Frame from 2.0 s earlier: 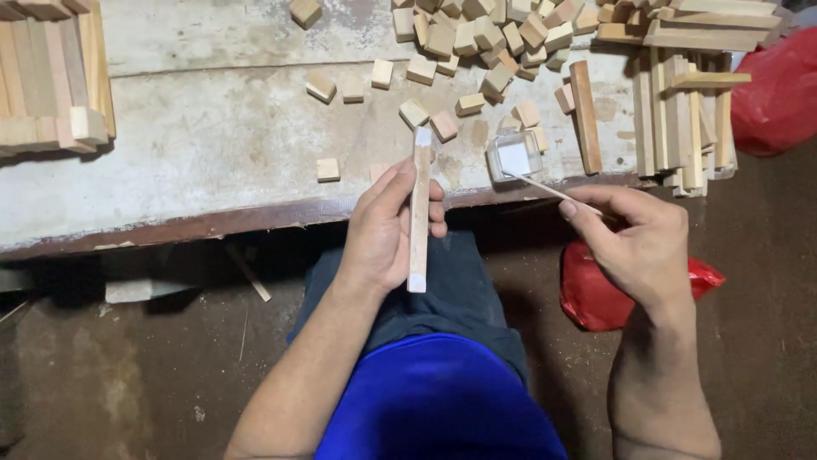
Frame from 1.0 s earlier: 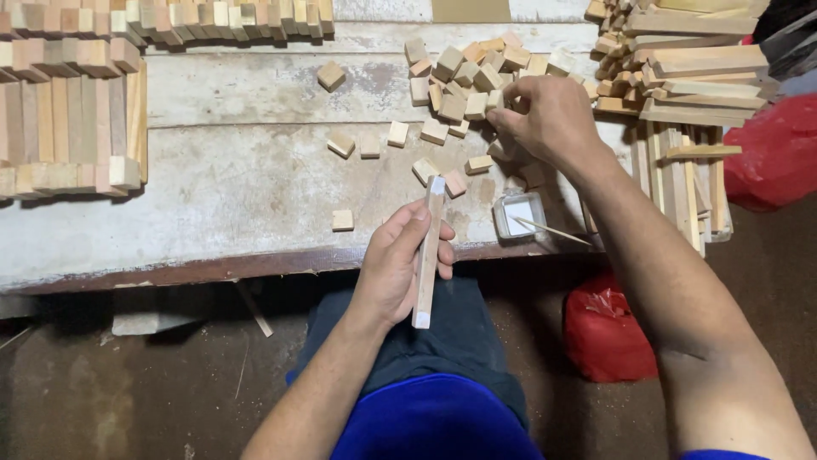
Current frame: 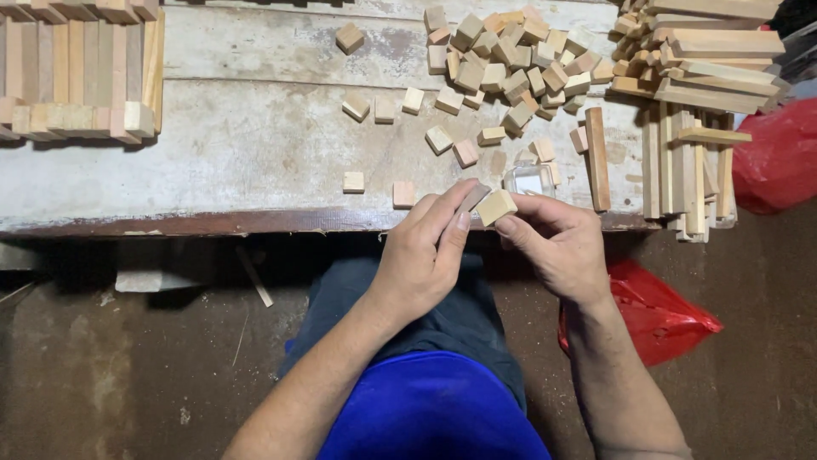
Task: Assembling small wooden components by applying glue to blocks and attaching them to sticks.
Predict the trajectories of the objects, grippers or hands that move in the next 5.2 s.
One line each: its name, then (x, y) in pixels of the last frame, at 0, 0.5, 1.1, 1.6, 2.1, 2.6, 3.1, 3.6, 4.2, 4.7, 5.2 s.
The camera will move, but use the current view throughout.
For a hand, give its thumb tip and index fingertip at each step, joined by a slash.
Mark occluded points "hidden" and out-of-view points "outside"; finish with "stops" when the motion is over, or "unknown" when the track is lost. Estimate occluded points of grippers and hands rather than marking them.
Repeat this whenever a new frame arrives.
pale wooden stick: (457, 217) (457, 220) (458, 225) (447, 279) (458, 285) (458, 288) (458, 288) (472, 264) (387, 210) (411, 230) (423, 235)
cream wooden block: (495, 207) (492, 211) (494, 216) (492, 224) (491, 223) (485, 218) (485, 217) (524, 195) (421, 273) (404, 306) hidden
cream wooden block: (492, 135) (492, 135) (492, 135) (492, 135) (492, 135) (492, 135) (492, 135) (492, 135) (492, 135) (486, 148) (457, 199)
left hand: (462, 215)/(474, 180) (488, 234)/(474, 183) (493, 241)/(481, 195) (466, 217)/(485, 240) (480, 220)/(489, 238) (473, 219)/(490, 233) (476, 219)/(486, 239) (467, 250)/(499, 245) (400, 194)/(386, 167) (419, 204)/(418, 176) (456, 227)/(440, 182)
right hand: (501, 217)/(500, 195) (498, 220)/(493, 218) (500, 224)/(503, 185) (499, 223)/(480, 214) (491, 221)/(473, 214) (499, 214)/(472, 211) (476, 223)/(464, 223) (525, 195)/(500, 194) (521, 157)/(520, 137) (492, 159)/(497, 150) (463, 207)/(470, 204)

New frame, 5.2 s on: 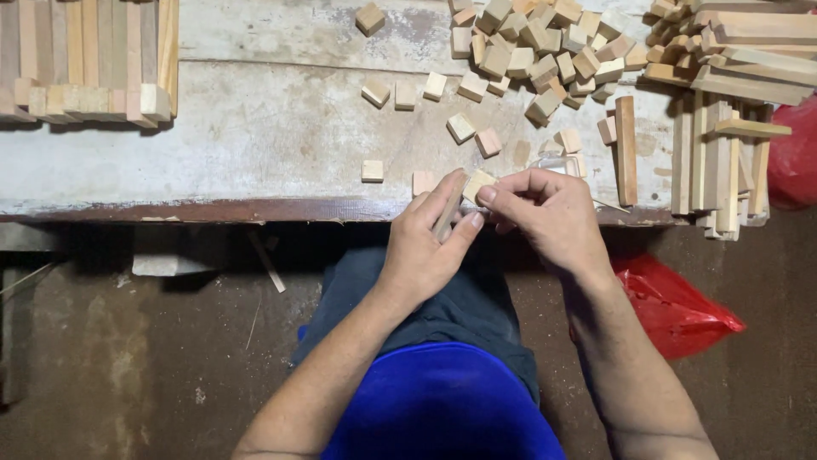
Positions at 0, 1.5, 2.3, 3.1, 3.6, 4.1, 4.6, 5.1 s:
pale wooden stick: (443, 224) (445, 277) (443, 277) (454, 276) (452, 254) (400, 195) (206, 55) (204, 49)
cream wooden block: hidden (432, 344) (429, 344) (445, 350) (451, 328) (416, 276) (213, 116) (207, 111)
cream wooden block: (479, 187) (487, 213) (490, 216) (479, 199) (464, 177) (389, 112) outside outside
left hand: (477, 217)/(462, 169) (471, 209)/(490, 221) (475, 213)/(489, 228) (467, 203)/(487, 207) (452, 210)/(474, 208) (373, 155)/(400, 146) (226, 165)/(225, 157) (213, 160)/(217, 151)
right hand: (485, 196)/(492, 193) (490, 216)/(476, 194) (491, 217)/(472, 202) (470, 189)/(471, 207) (501, 172)/(499, 175) (405, 202)/(409, 207) (203, 56)/(228, 76) (198, 50)/(217, 58)

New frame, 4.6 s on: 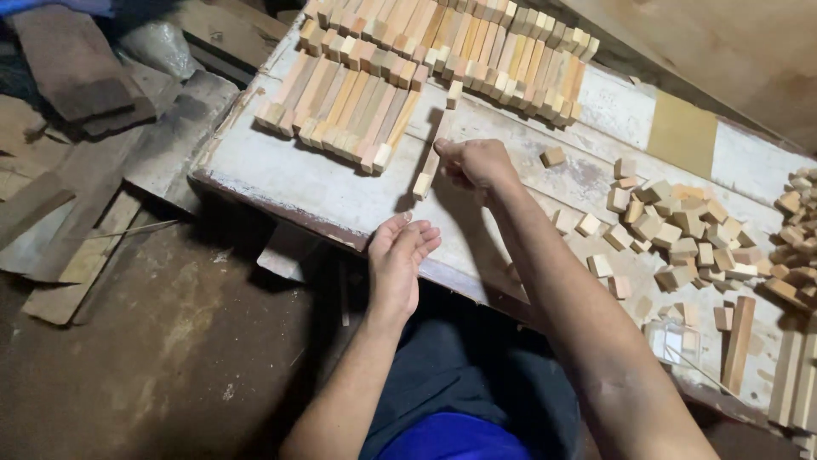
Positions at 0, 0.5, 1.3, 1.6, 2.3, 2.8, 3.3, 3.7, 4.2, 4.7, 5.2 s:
pale wooden stick: (438, 143) (430, 135) (412, 134) stops
thin glue applicator: (700, 369) (700, 369) (700, 369) (700, 369) (700, 369) (700, 369) (700, 369) (701, 368) (711, 363) (703, 373) (712, 382)
cream wooden block: (421, 185) (410, 177) (394, 168) stops
cream wooden block: (454, 93) (447, 92) (432, 88) stops
yellow wooden stick: outside outside outside outside outside outside (624, 327) (591, 336) (595, 353) (612, 372) (601, 356)
left hand: (419, 226)/(412, 216) (410, 218)/(407, 210) (416, 220)/(419, 210) (525, 227)/(531, 256) (785, 375)/(782, 341) (779, 361)/(766, 363) (644, 342)/(633, 322) (612, 322)/(613, 312) (626, 346)/(623, 326) (644, 364)/(642, 344) (619, 337)/(635, 336)
right hand: (436, 143)/(445, 162) (427, 135)/(435, 144) (426, 143)/(426, 147) (555, 229)/(549, 230) outside outside (727, 381)/(741, 361) (705, 379)/(703, 374) (726, 382)/(714, 380) (709, 384)/(701, 381) (713, 390)/(708, 386)

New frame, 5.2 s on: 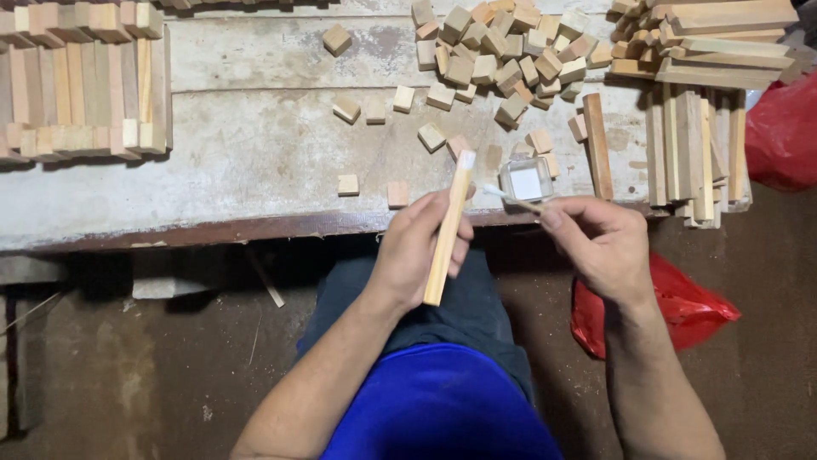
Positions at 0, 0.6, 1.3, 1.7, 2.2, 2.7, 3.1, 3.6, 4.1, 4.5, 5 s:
thin glue applicator: (527, 204) (470, 269) (471, 266) (566, 192) (560, 195) (552, 198) (544, 201) stops
yellow wooden stick: (449, 227) (425, 196) (426, 199) (409, 204) (401, 210) (385, 212) (389, 203) (412, 197) (417, 212) (399, 259) (408, 266)
pinkish-beige wooden block: hidden hidden hidden hidden hidden hidden (442, 171) (440, 191) (447, 201) (447, 207) (454, 213)
left hand: (442, 202)/(467, 192) (412, 166)/(441, 159) (414, 172)/(442, 164) (398, 170)/(421, 167) (401, 176)/(406, 174) (383, 181)/(394, 167) (411, 202)/(396, 154) (439, 216)/(414, 169) (425, 208)/(431, 200) (423, 211)/(438, 218) (429, 217)/(447, 224)
right hand: (545, 209)/(540, 208) (487, 277)/(481, 268) (480, 276)/(478, 267) (577, 202)/(578, 192) (459, 139)/(471, 118) (434, 96)/(436, 93) (452, 180)/(450, 153) (445, 203)/(446, 165) (443, 210)/(445, 183) (446, 222)/(443, 184) (454, 224)/(438, 190)

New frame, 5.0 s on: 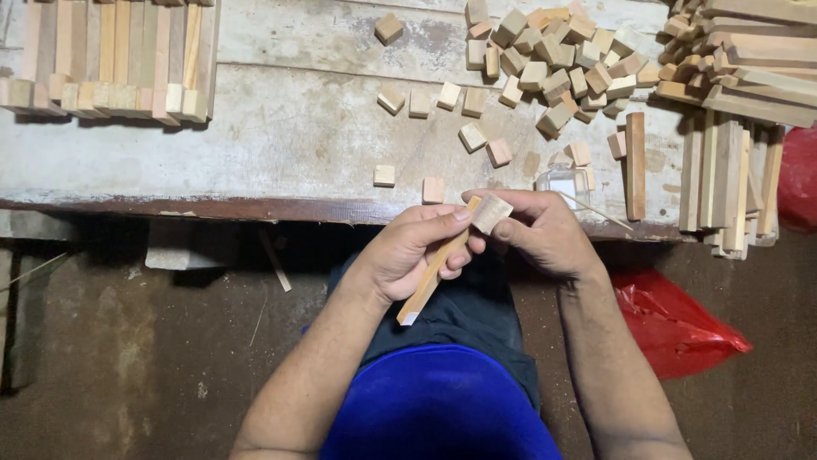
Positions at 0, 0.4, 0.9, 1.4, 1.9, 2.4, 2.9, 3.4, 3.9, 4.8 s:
yellow wooden stick: (438, 262) (443, 262) (445, 264) (448, 267) (453, 272) (454, 273) (450, 201) (410, 185) (426, 220) (406, 224)
pinkish-beige wooden block: (492, 213) (494, 210) (495, 210) (497, 214) (498, 214) (496, 211) (532, 173) (452, 244) (440, 289) (405, 290)
grey-tan wooden block: (554, 119) (554, 119) (554, 119) (554, 119) (554, 119) (554, 119) (554, 119) (554, 119) (547, 128) (459, 172)
left hand: (470, 214)/(485, 224) (473, 212)/(488, 221) (474, 212)/(490, 224) (478, 216)/(493, 229) (480, 216)/(496, 231) (487, 219)/(505, 235) (460, 224)/(467, 184) (411, 177)/(394, 146) (430, 186)/(425, 159) (413, 182)/(418, 177)
right hand: (492, 224)/(476, 190) (498, 221)/(477, 189) (497, 225)/(492, 187) (502, 222)/(483, 196) (499, 222)/(482, 203) (491, 222)/(474, 210) (545, 167)/(523, 176) (577, 135)/(568, 103) (564, 135)/(547, 141) (478, 77)/(479, 49)

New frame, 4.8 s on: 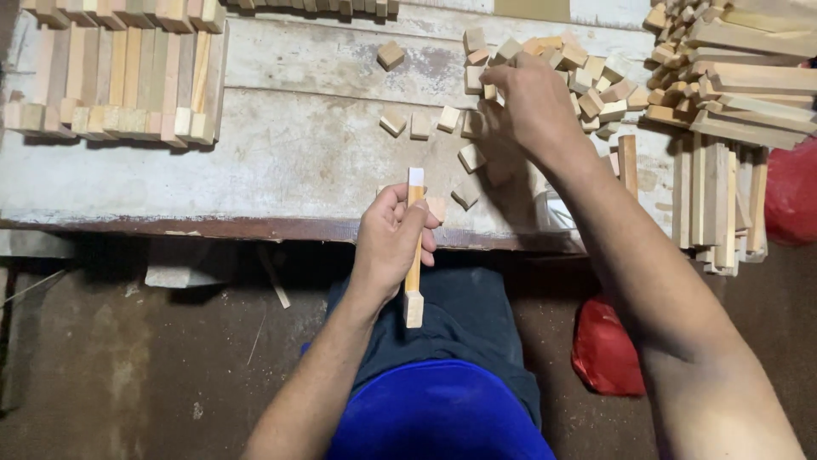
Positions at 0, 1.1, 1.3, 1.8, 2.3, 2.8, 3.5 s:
yellow wooden stick: (415, 245) (446, 264) (449, 273) (457, 295) (450, 301) (449, 301) (462, 304)
pinkish-beige wooden block: (414, 310) (428, 334) (431, 342) (438, 366) (432, 365) (431, 364) (448, 377)
light beige wooden block: (474, 79) (485, 208) (487, 215) (492, 229) (496, 242) (496, 245) (490, 235)
left hand: (422, 205)/(427, 200) (470, 231)/(475, 198) (475, 240)/(480, 203) (476, 227)/(497, 238) (477, 237)/(493, 249) (481, 238)/(496, 251) (472, 225)/(497, 246)
right hand: (483, 104)/(484, 77) (484, 232)/(500, 183) (485, 240)/(502, 195) (492, 252)/(510, 205) (499, 252)/(499, 216) (500, 254)/(493, 226) (493, 235)/(477, 239)

